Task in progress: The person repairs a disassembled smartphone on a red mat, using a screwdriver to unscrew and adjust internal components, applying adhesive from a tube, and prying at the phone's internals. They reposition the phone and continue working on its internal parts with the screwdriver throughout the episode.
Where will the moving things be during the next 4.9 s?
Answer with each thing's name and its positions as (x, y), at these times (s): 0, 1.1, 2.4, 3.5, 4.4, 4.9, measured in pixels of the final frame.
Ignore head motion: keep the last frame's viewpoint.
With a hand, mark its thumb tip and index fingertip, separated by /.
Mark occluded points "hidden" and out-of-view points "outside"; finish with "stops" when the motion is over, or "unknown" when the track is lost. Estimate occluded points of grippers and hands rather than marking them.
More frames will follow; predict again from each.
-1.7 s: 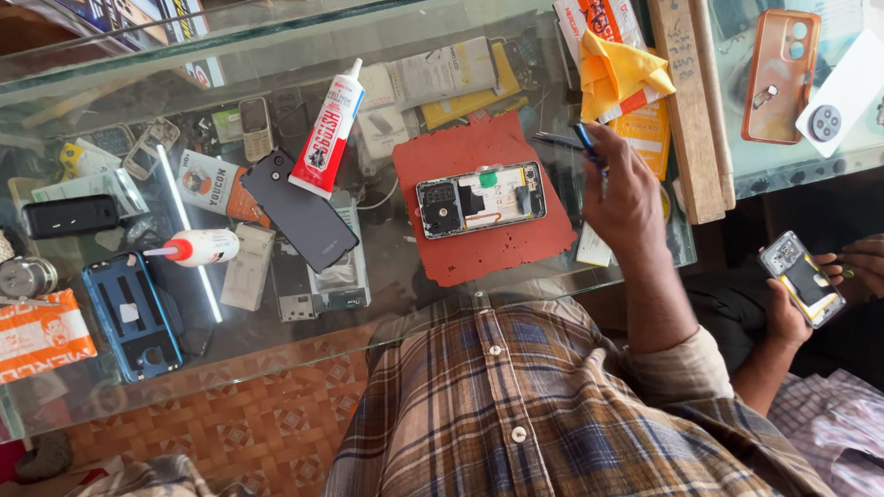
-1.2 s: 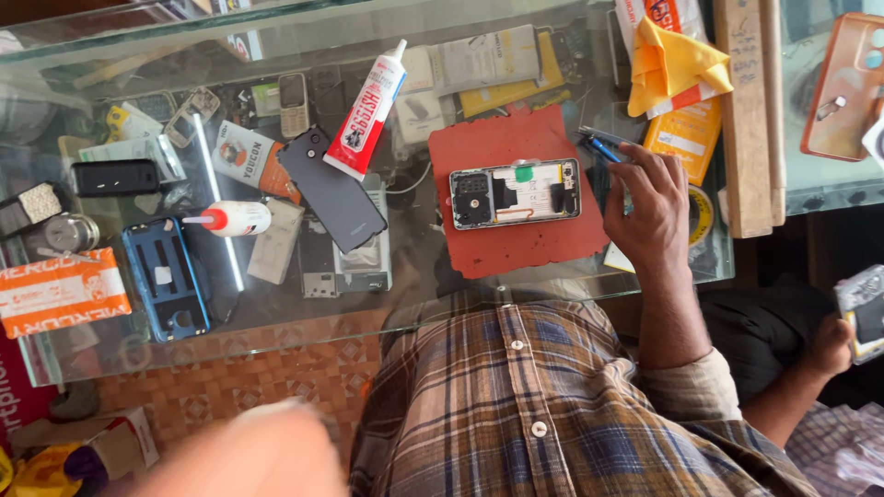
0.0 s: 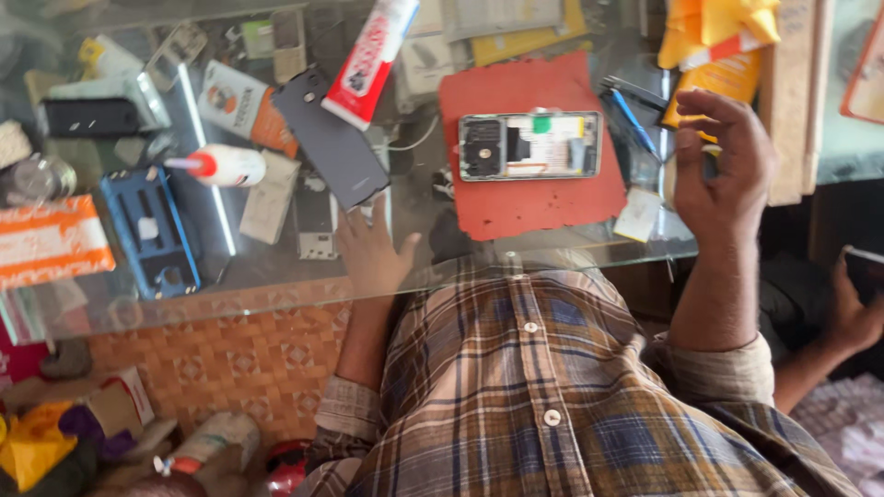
disassembled smartphone: (529, 145) (490, 158) (476, 165) (485, 168) (480, 173) (480, 174)
screwdriver tool with thick blue handle: hidden hidden hidden (707, 360) (581, 262) (579, 258)
left hand: (415, 237)/(378, 194) (475, 202)/(468, 121) (399, 158)/(375, 128) (512, 202)/(522, 147) (503, 202)/(541, 177) (504, 204)/(541, 177)
right hand: (689, 132)/(696, 108) (552, 224)/(540, 176) (555, 153)/(573, 116) (689, 371)/(677, 348) (570, 277)/(597, 235) (567, 274)/(600, 228)

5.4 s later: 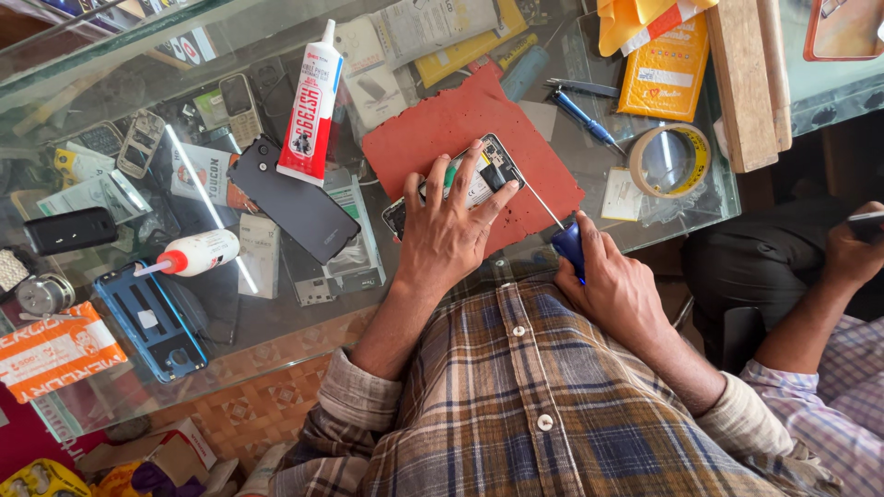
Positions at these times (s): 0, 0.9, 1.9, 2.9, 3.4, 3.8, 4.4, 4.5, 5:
screwdriver tool with thick blue handle: (569, 246) (566, 239) (559, 230) (555, 220) (552, 213) stops
right hand: (561, 266)/(584, 209) (557, 259)/(586, 202) (551, 249)/(580, 192) (546, 240)/(577, 181) (545, 234)/(574, 174) stops

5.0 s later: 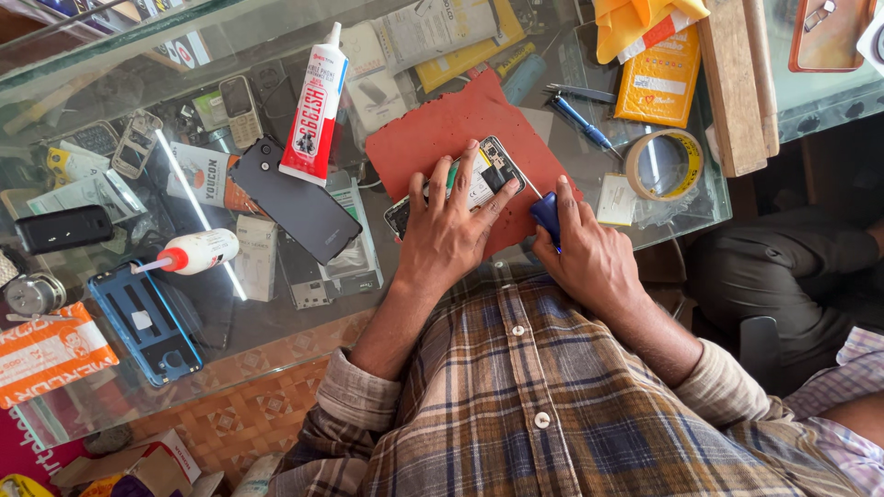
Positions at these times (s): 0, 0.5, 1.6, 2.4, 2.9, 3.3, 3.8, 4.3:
disassembled smartphone: (454, 189) (454, 188) (442, 182) (441, 184) (440, 185) (439, 191) (434, 199) (434, 199)
screwdriver tool with thick blue handle: (548, 215) (549, 218) (579, 204) (573, 204) (578, 201) (590, 209) (581, 239) (581, 232)
left hand: (484, 214)/(517, 181) (485, 214)/(518, 180) (459, 208)/(496, 196) (464, 212)/(497, 197) (518, 213)/(492, 164) (515, 211)/(486, 150) (502, 246)/(478, 198) (500, 240)/(481, 196)
right hand: (539, 235)/(566, 177) (541, 239)/(573, 182) (575, 224)/(585, 165) (569, 223)/(577, 164) (574, 220)/(581, 160) (583, 229)/(602, 188) (578, 256)/(587, 218) (576, 252)/(585, 212)

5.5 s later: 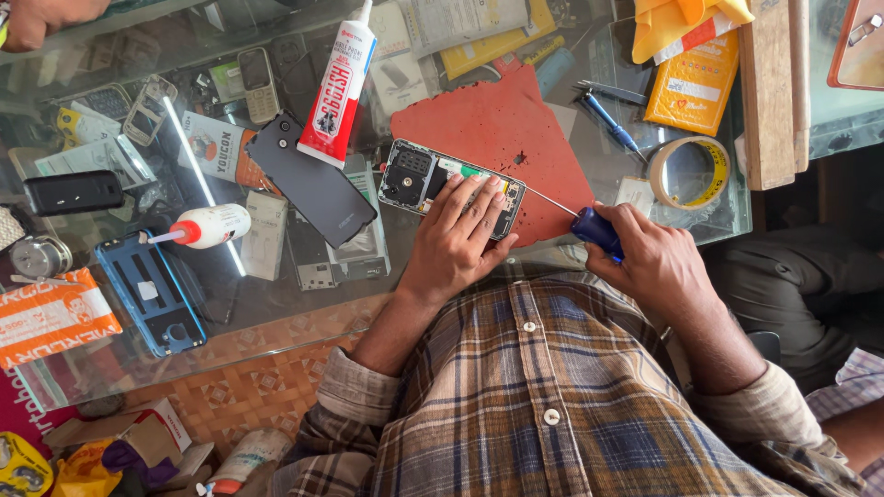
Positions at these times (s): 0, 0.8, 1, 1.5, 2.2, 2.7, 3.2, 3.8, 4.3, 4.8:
screwdriver tool with thick blue handle: (595, 229) (579, 218) (574, 214) (565, 205) (558, 203) (556, 199) (579, 213) (568, 210) (585, 213) (557, 224)
left hand: (513, 234)/(500, 192) (514, 234)/(500, 191) (515, 234)/(500, 191) (516, 233)/(502, 190) (516, 235)/(503, 192) (515, 236)/(502, 194) (516, 237)/(503, 194) (516, 237)/(504, 193) (504, 243)/(501, 200) (502, 229)/(473, 175)
right hand: (589, 249)/(599, 210) (574, 236)/(583, 193) (569, 233)/(580, 190) (562, 227)/(570, 183) (554, 223)/(561, 182) (552, 219)/(561, 179) (577, 231)/(583, 192) (565, 230)/(573, 191) (578, 233)/(594, 194) (549, 239)/(570, 204)

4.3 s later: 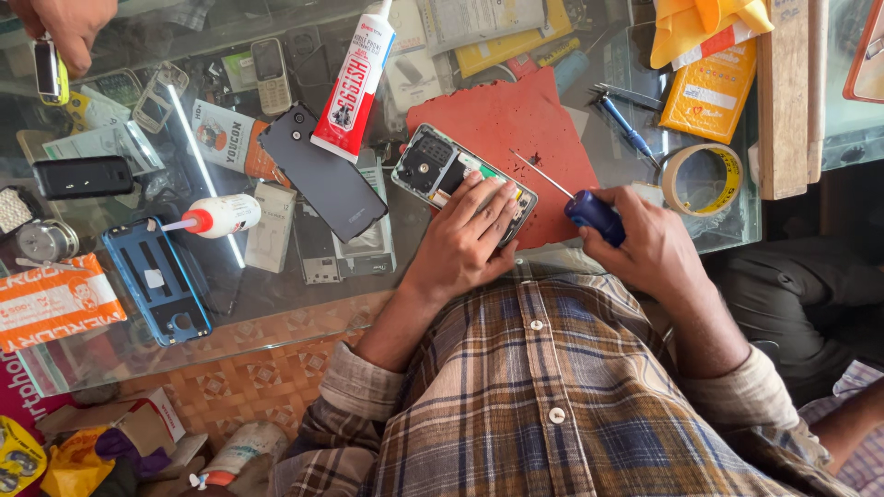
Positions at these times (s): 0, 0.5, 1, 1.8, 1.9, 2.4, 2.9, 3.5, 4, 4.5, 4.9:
screwdriver tool with thick blue handle: (593, 215) (565, 225) (560, 225) stops
left hand: (511, 243)/(509, 199) (510, 228)/(482, 174) stops
right hand: (584, 234)/(602, 197) (556, 239)/(578, 205) (552, 242)/(572, 206) (552, 242)/(571, 205) (552, 242)/(571, 204) (552, 243)/(572, 207) (548, 244)/(568, 209) stops

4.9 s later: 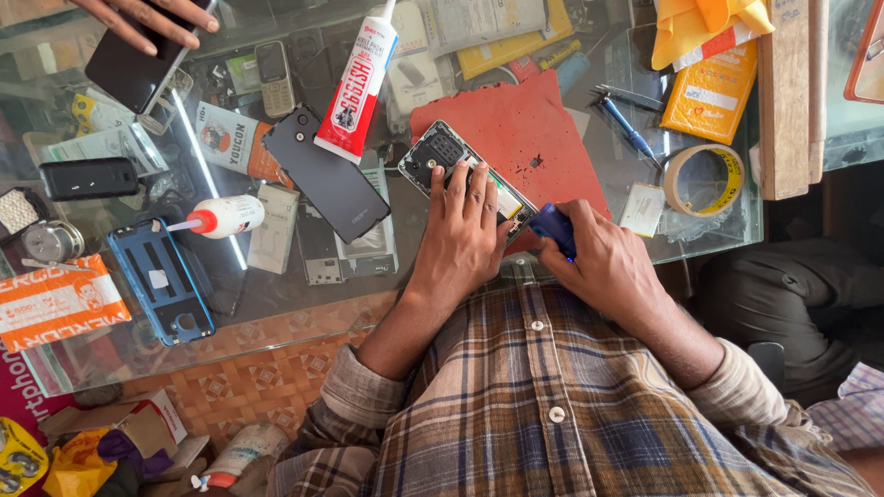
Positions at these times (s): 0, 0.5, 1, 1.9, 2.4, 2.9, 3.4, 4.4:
disassembled smartphone: (467, 186) (466, 186) (468, 187) (467, 187) (467, 187) (467, 185) (472, 174) (478, 166)
screwdriver tool with thick blue handle: (552, 226) (545, 218) (544, 217) (560, 222) (544, 206) (542, 202) (547, 185) (545, 171)
left hand: (510, 224)/(485, 176) (509, 225)/(484, 177) (509, 226)/(486, 179) (509, 226)/(485, 179) (509, 227)/(487, 180) (509, 226)/(486, 177) (512, 209)/(497, 158) (522, 188)/(450, 115)
right hand: (546, 242)/(567, 213) (538, 235)/(560, 203) (535, 233)/(557, 201) (551, 240)/(570, 206) (538, 223)/(554, 188) (536, 218)/(555, 185) (541, 200)/(554, 167) (538, 184)/(555, 155)

